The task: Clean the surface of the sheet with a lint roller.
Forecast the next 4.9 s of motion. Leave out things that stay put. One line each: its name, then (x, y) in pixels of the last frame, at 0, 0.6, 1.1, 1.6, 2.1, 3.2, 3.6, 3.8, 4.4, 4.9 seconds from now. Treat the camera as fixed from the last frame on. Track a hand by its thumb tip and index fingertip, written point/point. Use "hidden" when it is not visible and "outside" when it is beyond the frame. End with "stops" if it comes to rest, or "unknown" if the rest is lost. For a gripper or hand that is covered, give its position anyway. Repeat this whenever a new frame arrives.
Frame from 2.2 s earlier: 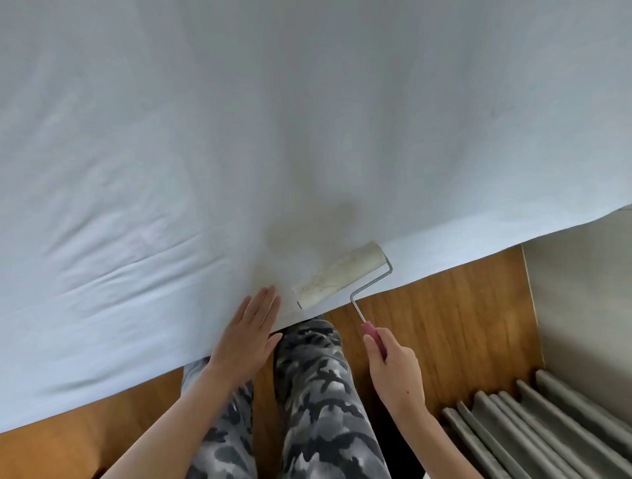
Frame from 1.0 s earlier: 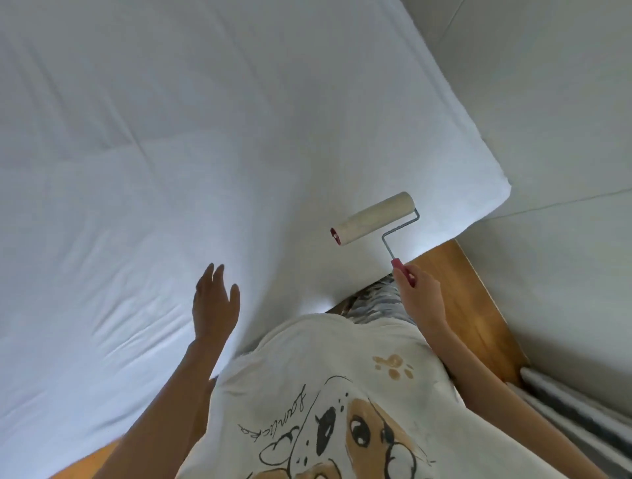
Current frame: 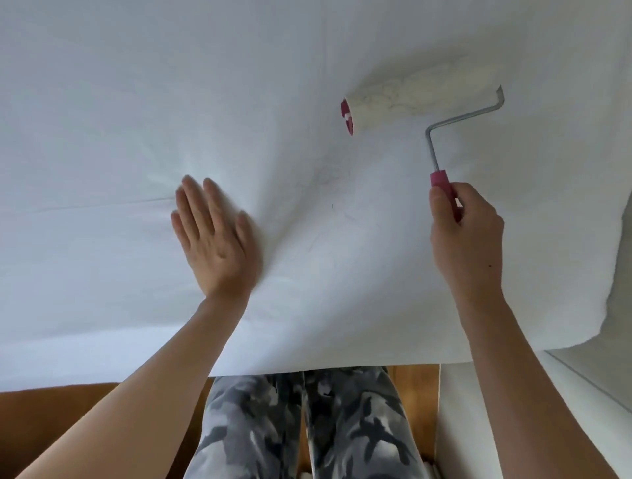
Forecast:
lint roller with pink handle: (423, 97) (447, 280) (464, 339) (364, 245) (300, 175) (224, 82) (225, 77) (315, 172) (249, 197) (5, 46)
left hand: (235, 212)/(201, 183) (232, 213)/(197, 182) (232, 216)/(200, 183) (220, 225)/(198, 188) (214, 225)/(188, 189) (199, 225)/(165, 194) (204, 224)/(173, 194) (201, 226)/(172, 194) (89, 225)/(50, 198) (86, 228)/(51, 200)
right hand: (435, 188)/(427, 208) (470, 367)/(462, 354) (499, 415)/(487, 397) (405, 311)/(402, 310) (349, 245)/(349, 246) (276, 150)/(293, 179) (282, 148)/(295, 178) (356, 245)/(352, 254) (284, 260)/(290, 263) (107, 104)/(128, 129)

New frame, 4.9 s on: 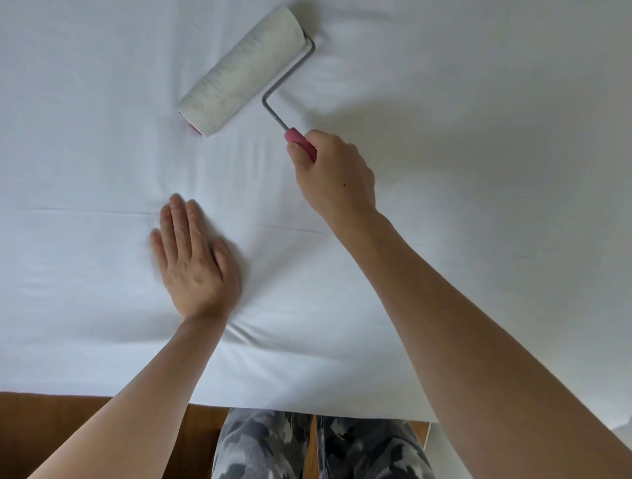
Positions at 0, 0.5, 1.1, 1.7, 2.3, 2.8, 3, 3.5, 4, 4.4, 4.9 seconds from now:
lint roller with pink handle: (243, 71) (366, 239) (481, 351) (434, 223) (196, 24) (156, 8) (235, 101) (377, 270) (309, 190) outside (202, 51)
left hand: (208, 237)/(182, 202) (206, 240)/(180, 203) (385, 280)/(379, 239) (383, 309)/(369, 268) (151, 169)/(105, 134) (148, 166)/(102, 132) (159, 174)/(111, 139) (275, 279)/(238, 244) (199, 212)/(154, 176) (172, 165)/(124, 132) (172, 166)/(127, 134)
right hand: (295, 137)/(316, 167) (404, 311)/(400, 310) (532, 427)/(518, 421) (470, 294)/(461, 301) (256, 109)/(270, 143) (223, 82)/(239, 116) (287, 165)/(293, 188) (426, 336)/(422, 336) (355, 268)/(350, 274) (206, 46)/(227, 87) (254, 122)/(260, 142)

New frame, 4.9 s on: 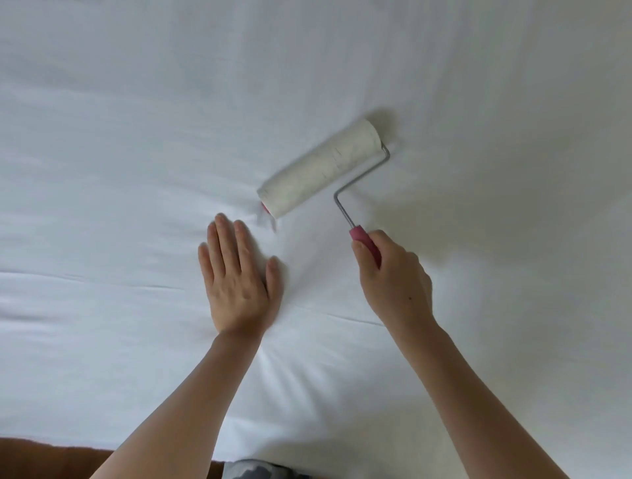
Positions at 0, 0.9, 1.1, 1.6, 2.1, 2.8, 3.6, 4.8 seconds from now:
lint roller with pink handle: (321, 169) (405, 308) (444, 381) (590, 431) (626, 432) outside hidden hidden
left hand: (267, 253)/(231, 221) (336, 364)/(307, 326) (390, 439)/(369, 399) (510, 434)/(492, 394) (535, 461)/(540, 422) outside unknown
right hand: (359, 236)/(360, 251) (445, 378)/(438, 377) (489, 458)/(478, 445) outside outside outside unknown

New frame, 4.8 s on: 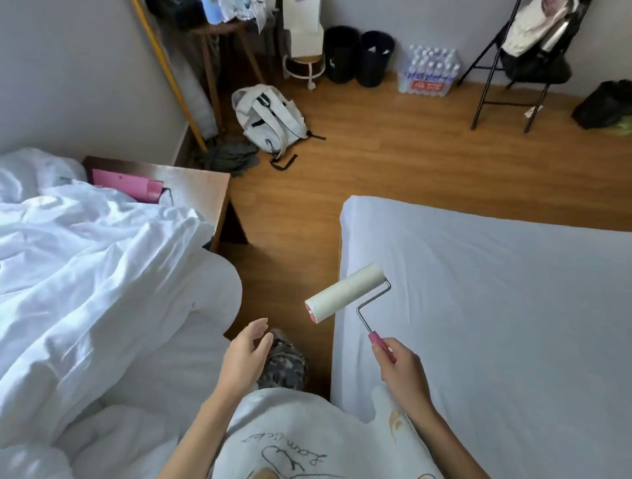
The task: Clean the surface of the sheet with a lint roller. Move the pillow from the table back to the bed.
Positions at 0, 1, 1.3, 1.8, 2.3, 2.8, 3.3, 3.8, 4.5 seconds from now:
lint roller with pink handle: (346, 293) (232, 85) (191, 96) (122, 119) (120, 149) (113, 166) (104, 151) (95, 167) (66, 125)
pink lint roller case: (126, 186) (126, 186) (126, 186) (126, 186) (124, 178) (118, 175) (90, 149) (68, 149) (54, 117)
left hand: (269, 332)/(267, 318) (203, 171)/(200, 175) (164, 163)/(161, 165) (119, 159)/(119, 166) (121, 171)/(111, 182) (133, 173)/(118, 182) (108, 151)/(90, 155) (87, 158)/(69, 164) (146, 152)/(136, 168)
right hand: (373, 342)/(378, 361) (277, 99)/(280, 104) (230, 98)/(239, 104) (147, 105)/(163, 109) (129, 130)/(141, 128) (130, 151)/(141, 152) (125, 151)/(138, 157) (118, 179)/(131, 184) (117, 119)/(119, 126)

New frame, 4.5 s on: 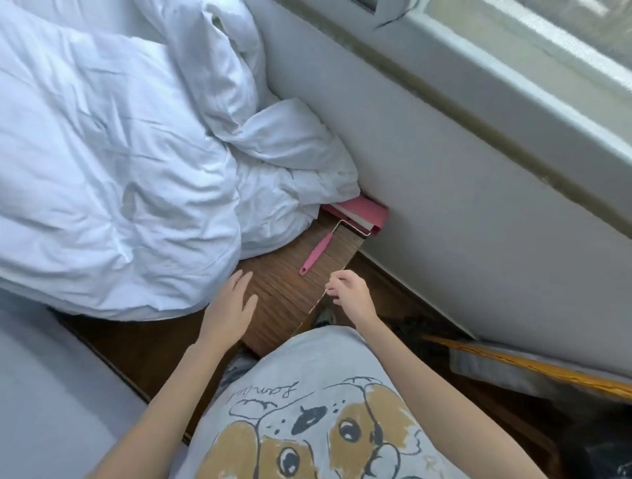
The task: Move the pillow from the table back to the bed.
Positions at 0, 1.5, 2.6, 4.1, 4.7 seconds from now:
left hand: (254, 293)/(249, 271) outside outside outside outside
right hand: (333, 278)/(329, 275) outside outside outside outside

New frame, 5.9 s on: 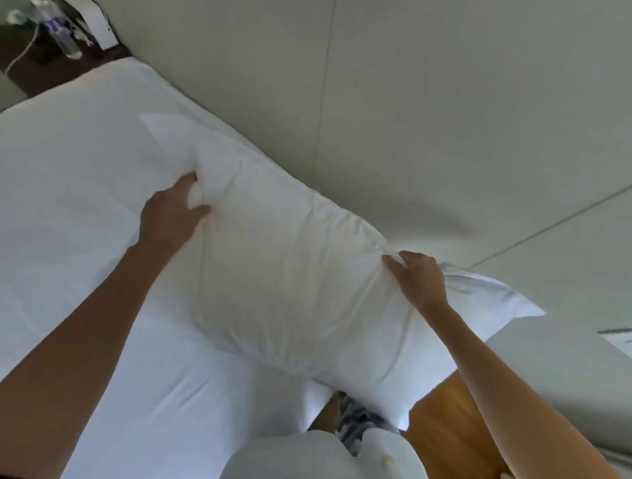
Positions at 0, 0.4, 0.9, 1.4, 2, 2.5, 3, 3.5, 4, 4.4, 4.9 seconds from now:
white pillow: (311, 277) (322, 207) (304, 219) (303, 226) (284, 212) (287, 210) (293, 220) (305, 224) (301, 226) (298, 224) (295, 222)
left hand: (210, 206)/(195, 172) (296, 202)/(279, 180) (301, 267)/(278, 269) (287, 246)/(284, 247) (265, 239)/(252, 256) (275, 286)/(282, 288) (303, 305)/(310, 312) (306, 321)/(312, 326) (296, 281)/(281, 281) (296, 258)/(280, 259) (279, 245)/(261, 246)
right hand: (387, 256)/(405, 278) (361, 218)/(367, 219) (329, 209)/(340, 194) (314, 202)/(318, 198) (305, 187)/(308, 179) (326, 179)/(325, 176) (361, 208)/(366, 207) (359, 194)/(366, 194) (322, 214)/(314, 201) (316, 203)/(317, 187) (309, 181)/(318, 180)

